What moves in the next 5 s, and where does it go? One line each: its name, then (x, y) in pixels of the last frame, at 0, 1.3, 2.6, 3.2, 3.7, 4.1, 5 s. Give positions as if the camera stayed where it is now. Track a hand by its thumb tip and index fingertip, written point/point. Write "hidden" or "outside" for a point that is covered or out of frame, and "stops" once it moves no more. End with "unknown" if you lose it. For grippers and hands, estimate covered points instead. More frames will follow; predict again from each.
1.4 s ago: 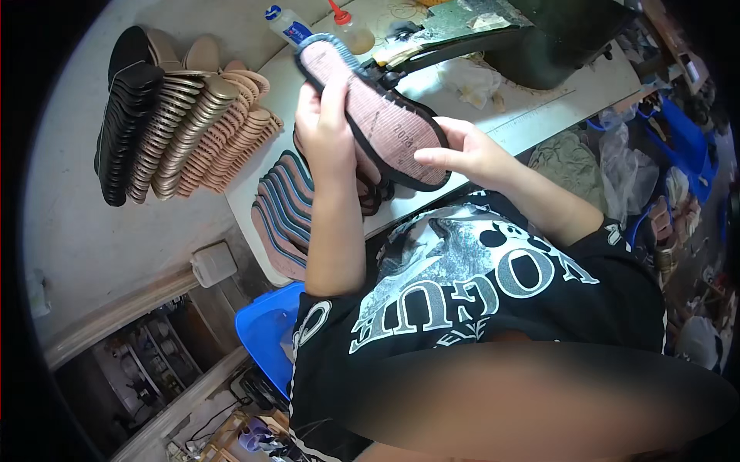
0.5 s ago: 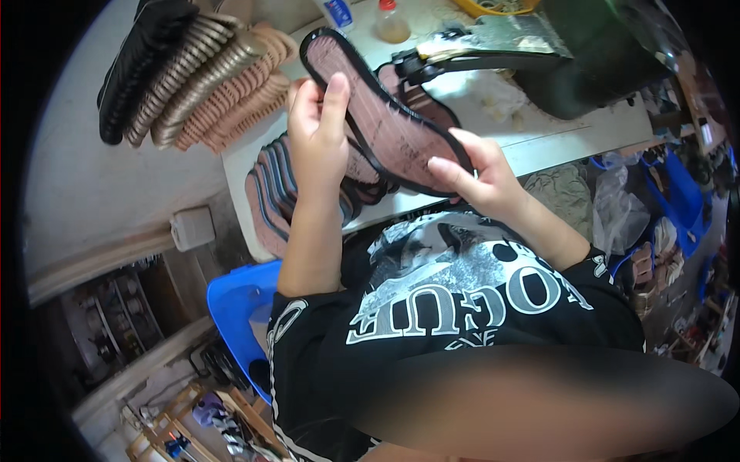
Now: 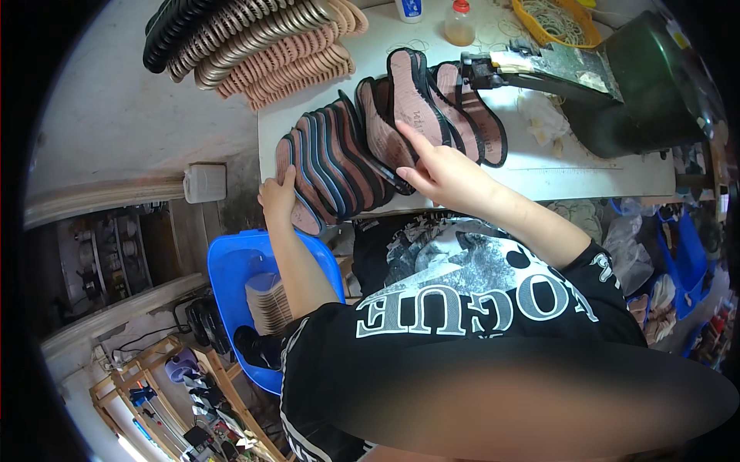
pink insole with black edging: (416, 106) (443, 123) stops
pink insole with black edging: (295, 196) (488, 113) (494, 79) (489, 69) (498, 61) (491, 59) (504, 120)
left hand: (293, 169)/(273, 183) (494, 113)/(487, 102) (480, 31)/(454, 28) (465, 16)/(434, 18) (478, 56)/(482, 36) (478, 51)/(469, 40) (509, 71)/(466, 92)
right hand: (406, 176)/(404, 130) (499, 146)/(491, 151) (512, 117)/(497, 114) (502, 106)/(482, 104) (496, 72)/(473, 75) (515, 65)/(484, 74) (500, 109)/(489, 108)

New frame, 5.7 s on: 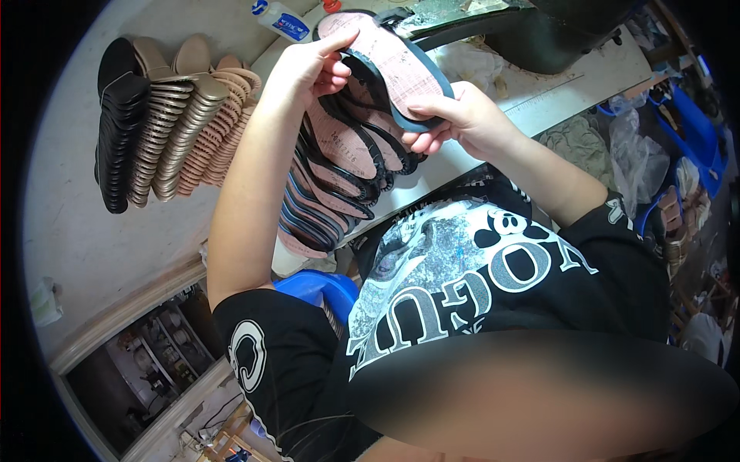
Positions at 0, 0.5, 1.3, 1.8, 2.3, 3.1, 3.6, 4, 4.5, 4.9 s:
pink insole with black edging: (391, 65) (367, 32) (346, 52) (371, 127) (418, 73) (268, 183) (305, 148) (276, 136) stops
pink insole with black edging: (298, 244) (298, 244) (298, 244) (298, 244) (298, 244) (298, 244) (282, 233) (263, 240) (350, 150) (345, 126)
left hand: (355, 32)/(338, 58) (357, 2)/outside (372, 46)/(364, 44) (380, 51)/(363, 67) (381, 34)/(352, 65) (275, 207)/(265, 217) (284, 208)/(267, 217) (269, 214)/(237, 223) (344, 120)/(359, 120) (353, 87)/(350, 89)
right hand: (415, 108)/(405, 119) (379, 46)/(369, 62) (400, 38)/(382, 52) (401, 33)/(392, 53) (461, 81)/(459, 95) (364, 198)/(364, 191) (382, 178)/(361, 148) (385, 191)/(369, 169) (380, 189)/(372, 180) (380, 167)/(378, 162)

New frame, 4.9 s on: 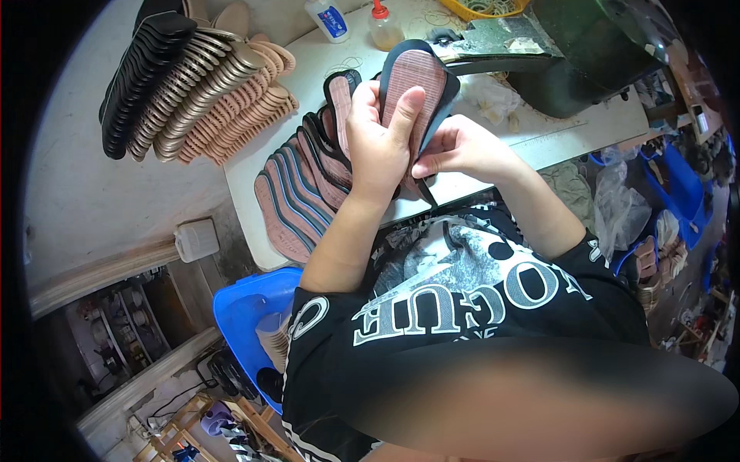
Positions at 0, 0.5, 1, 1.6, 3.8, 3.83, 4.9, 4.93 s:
pink insole with black edging: (413, 121) (411, 119) (428, 124) (424, 84) (397, 77) (396, 78) (441, 91) (439, 89)
left hand: (413, 89)/(403, 91) (449, 145)/(403, 92) (453, 140)/(422, 92) (417, 46)/(383, 41) (416, 61)/(406, 63) (415, 61)/(404, 62) (426, 56)/(406, 76) (425, 55)/(405, 74)
right hand: (415, 171)/(410, 167) (434, 176)/(430, 169) (499, 68)/(476, 88) (451, 126)/(432, 124) (452, 59)/(432, 71) (450, 58)/(432, 71) (452, 93)/(444, 99) (455, 109)/(447, 113)

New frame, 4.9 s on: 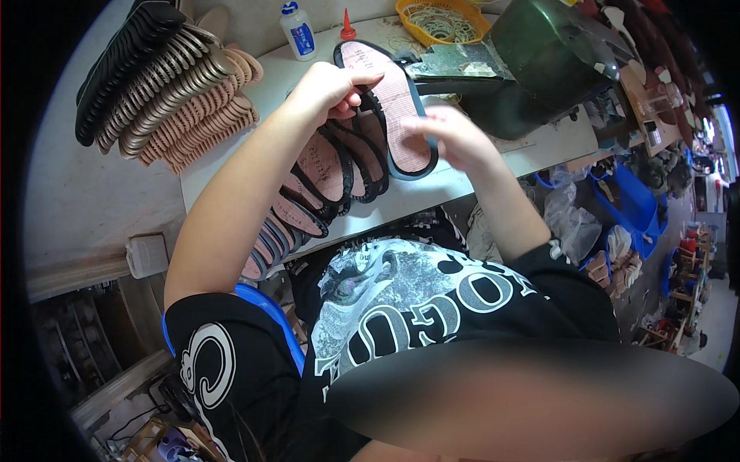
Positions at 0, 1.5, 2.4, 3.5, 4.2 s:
pink insole with black edging: (393, 106) (369, 79) (424, 130) (374, 164) (378, 194)
left hand: (382, 77)/(361, 94) (380, 76)/(363, 71) (399, 74)/(372, 106) (344, 120)/(356, 139) (392, 199)/(398, 177)
right hand: (405, 128)/(397, 133) (404, 84)/(380, 92) (430, 120)/(418, 126) (419, 220)/(402, 208) (413, 219)/(420, 211)

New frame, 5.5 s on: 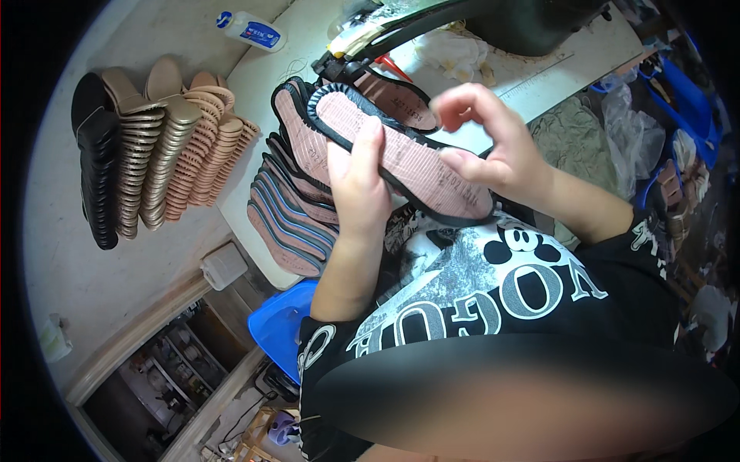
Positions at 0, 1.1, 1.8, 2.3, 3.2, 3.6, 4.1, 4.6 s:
pink insole with black edging: (399, 156) (344, 152) (393, 193) (438, 168) (425, 179) (418, 182) (418, 170) (442, 165)
pale rubber bands: hidden hidden hidden (295, 68) (295, 68) (312, 58) (315, 102) (315, 105)
left hand: (373, 126)/(370, 110) (282, 83)/(299, 100) (279, 118)/(294, 125) (293, 100)/(296, 102) (294, 78)/(290, 67) (304, 64)/(302, 63) (298, 89)/(300, 86) (297, 107)/(295, 104)
right hand: (447, 159)/(442, 134) (390, 199)/(394, 188) (443, 199)/(444, 190) (478, 144)/(490, 161) (463, 157)/(480, 163) (458, 162)/(474, 164) (448, 134)/(466, 140) (448, 120)/(461, 124)

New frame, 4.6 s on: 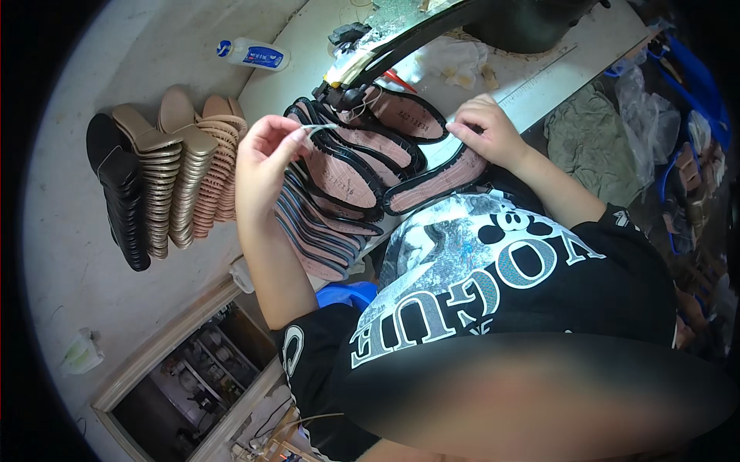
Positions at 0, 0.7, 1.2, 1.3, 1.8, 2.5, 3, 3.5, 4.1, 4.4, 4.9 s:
pale rubber bands: (320, 128) (425, 124) (417, 97) (416, 95) (427, 96) (404, 85) hidden hidden hidden hidden hidden
left hand: (303, 134)/(301, 130) (409, 146)/(414, 140) (402, 147)/(406, 123) (404, 146)/(405, 116) (419, 149)/(424, 114) (409, 139)/(396, 102) (295, 100)/(300, 88) (359, 68)/(364, 50) (357, 70)/(362, 61) (359, 65)/(362, 58) (349, 67)/(358, 62)
right hand: (452, 128)/(465, 130) (433, 142)/(431, 120) (438, 91)/(439, 85) (437, 85)/(438, 80) (440, 86)/(436, 80) (421, 82)/(419, 77) (393, 77)/(398, 74) (390, 79)/(392, 74) (384, 79)/(384, 74) (383, 78)/(384, 75) (378, 85)/(380, 80)

